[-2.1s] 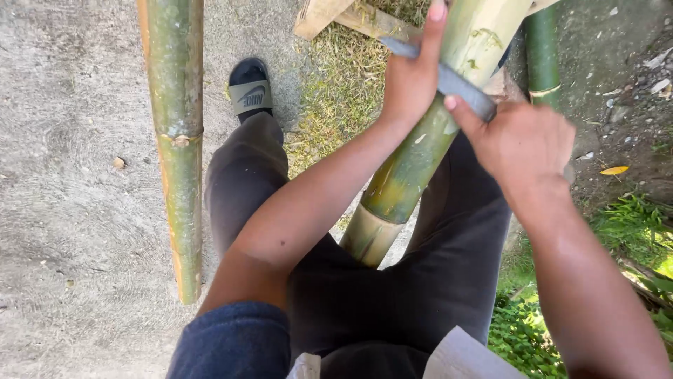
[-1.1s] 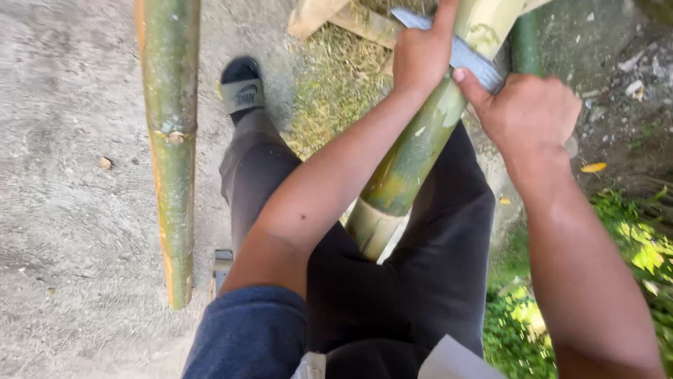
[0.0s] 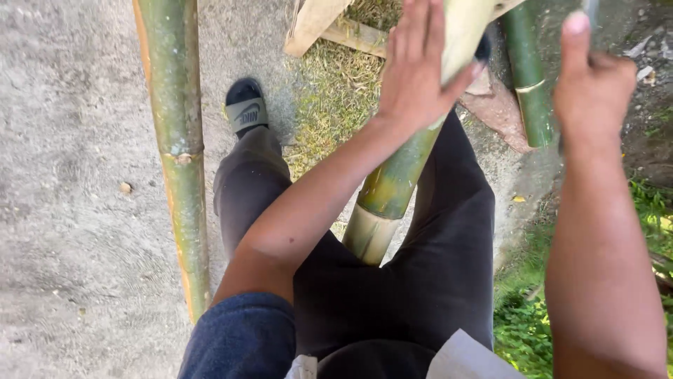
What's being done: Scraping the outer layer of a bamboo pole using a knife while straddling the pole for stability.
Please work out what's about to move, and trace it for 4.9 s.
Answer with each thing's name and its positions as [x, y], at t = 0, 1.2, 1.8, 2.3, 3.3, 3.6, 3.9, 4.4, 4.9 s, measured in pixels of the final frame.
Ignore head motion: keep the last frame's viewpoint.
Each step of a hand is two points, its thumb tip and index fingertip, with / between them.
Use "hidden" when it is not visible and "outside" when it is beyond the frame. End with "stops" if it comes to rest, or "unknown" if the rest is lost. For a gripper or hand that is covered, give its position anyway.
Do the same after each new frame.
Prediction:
knife with dark handle: [589, 26] [543, 107] [526, 69] [501, 68] [511, 114] [487, 22] [471, 18] [466, 20] [466, 25]
partly scraped thick bamboo pole: [433, 105] [431, 47] [453, 19] [501, 25] [467, 52] stops
left hand: [481, 59]/outside [419, 85]/[400, 89] [452, 52]/[416, 45] [492, 114]/[429, 56] [511, 130]/[470, 109] [509, 18]/[463, 7] [514, 9]/[452, 6] outside/[456, 12] outside/[461, 17]
right hand: [574, 44]/[568, 86] [539, 115]/[529, 121] [526, 78]/[501, 95] [498, 73]/[484, 82] [579, 67]/[565, 94] outside/[505, 30] outside/[490, 35] outside/[493, 26] [509, 1]/[486, 31]

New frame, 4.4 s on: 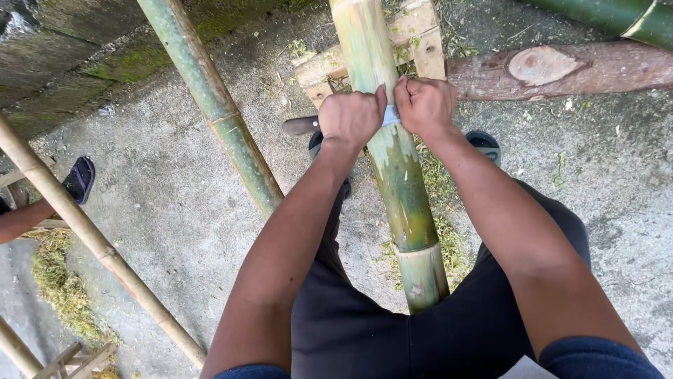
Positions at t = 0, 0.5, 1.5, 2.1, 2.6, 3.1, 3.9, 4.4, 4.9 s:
knife with dark handle: [374, 118] [377, 120] [372, 124] [370, 124] [374, 133] [374, 128] [379, 162] [390, 194] [369, 137]
left hand: [384, 90]/[366, 119] [384, 91]/[369, 120] [380, 110]/[362, 139] [379, 101]/[365, 126] [381, 110]/[368, 136] [382, 105]/[368, 129] [388, 143]/[374, 166] [394, 176]/[378, 199] [373, 114]/[363, 137]
right hand: [399, 78]/[406, 100] [400, 84]/[407, 104] [396, 88]/[405, 112] [393, 90]/[404, 109] [399, 98]/[410, 118] [399, 93]/[408, 111] [404, 131]/[412, 144] [411, 163]/[419, 181] [390, 101]/[400, 119]

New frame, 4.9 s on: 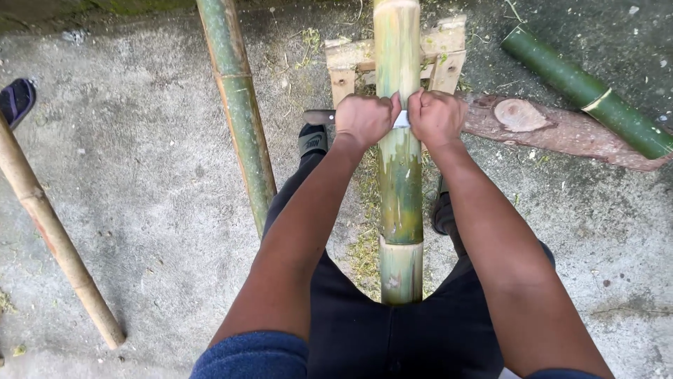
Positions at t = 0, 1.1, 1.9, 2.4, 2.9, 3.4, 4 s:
knife with dark handle: [387, 118] [386, 175] [387, 187] [387, 119] [390, 158] [389, 231] [395, 135]
left hand: [398, 95]/[380, 116] [395, 156]/[377, 173] [395, 169]/[376, 187] [398, 95]/[379, 118] [400, 139]/[381, 157] [396, 213]/[380, 227] [407, 114]/[387, 133]
right hand: [417, 87]/[420, 108] [414, 149]/[418, 165] [413, 164]/[419, 182] [415, 89]/[419, 106] [417, 132]/[421, 148] [413, 206]/[421, 223] [425, 108]/[427, 126]

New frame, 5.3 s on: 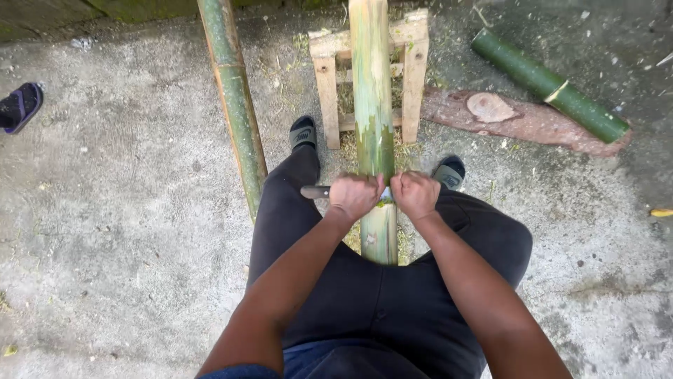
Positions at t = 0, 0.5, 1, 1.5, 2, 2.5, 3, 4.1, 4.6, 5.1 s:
knife with dark handle: [374, 194] [373, 127] [370, 141] [370, 191] [372, 148] [373, 116] [370, 160] [370, 136] [369, 157] [371, 199]
left hand: [383, 177]/[367, 192] [383, 110]/[366, 127] [377, 121]/[363, 140] [374, 175]/[360, 192] [381, 130]/[365, 147] [387, 98]/[369, 115] [380, 142]/[364, 159] [380, 116]/[364, 134] [377, 137]/[362, 154] [378, 181]/[363, 197]
right hand: [396, 171]/[402, 186] [397, 104]/[402, 123] [393, 118]/[400, 132] [391, 169]/[398, 185] [397, 124]/[401, 141] [398, 94]/[401, 110] [392, 137]/[396, 152] [396, 111]/[400, 129] [393, 133]/[399, 148] [395, 175]/[401, 192]

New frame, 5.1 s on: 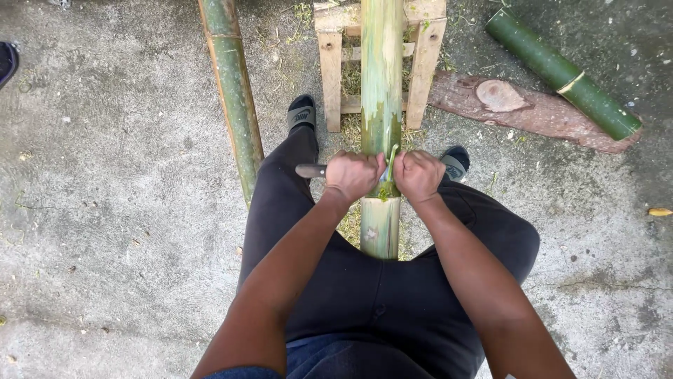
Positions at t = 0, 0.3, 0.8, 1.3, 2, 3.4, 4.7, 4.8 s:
knife with dark handle: [374, 174] [376, 183] [377, 101] [376, 139] [379, 182] [376, 171] [376, 114] [374, 116]
left hand: [383, 156]/[366, 171] [384, 169]/[367, 183] [390, 83]/[372, 101] [386, 120]/[369, 137] [386, 166]/[369, 181] [388, 155]/[368, 170] [392, 96]/[371, 115] [390, 97]/[371, 115]
right hand: [402, 150]/[407, 168] [400, 161]/[406, 177] [405, 79]/[409, 98] [403, 114]/[408, 131] [402, 161]/[405, 177] [401, 150]/[404, 164] [405, 89]/[405, 103] [404, 94]/[405, 109]

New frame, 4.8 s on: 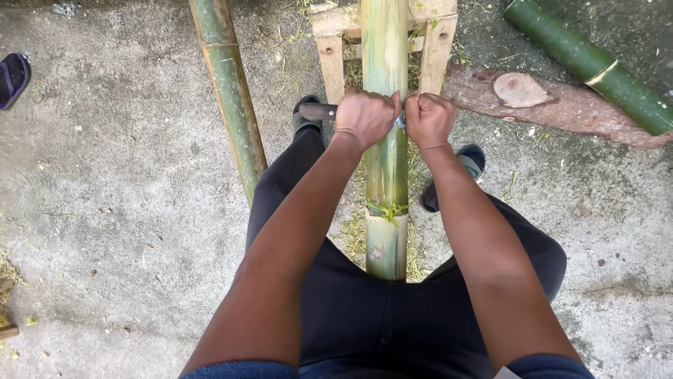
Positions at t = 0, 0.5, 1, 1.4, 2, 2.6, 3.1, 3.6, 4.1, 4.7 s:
knife with dark handle: [383, 118] [383, 185] [381, 164] [382, 138] [376, 200] [381, 169] [383, 155] [381, 157] stops
left hand: [399, 98]/[379, 117] [396, 169]/[377, 184] [394, 147]/[374, 164] [396, 119]/[377, 136] [387, 185]/[369, 198] [384, 162]/[391, 148] [395, 139]/[380, 154] [392, 143]/[376, 158] [390, 146]/[373, 162] [393, 142]/[377, 159]
right hand: [414, 92]/[416, 109] [411, 161]/[414, 175] [411, 144]/[412, 157] [414, 112]/[418, 130] [405, 179]/[411, 195] [410, 151]/[413, 159] [410, 132]/[412, 144] [409, 136]/[411, 148] [407, 141]/[411, 153] [410, 140]/[415, 153]

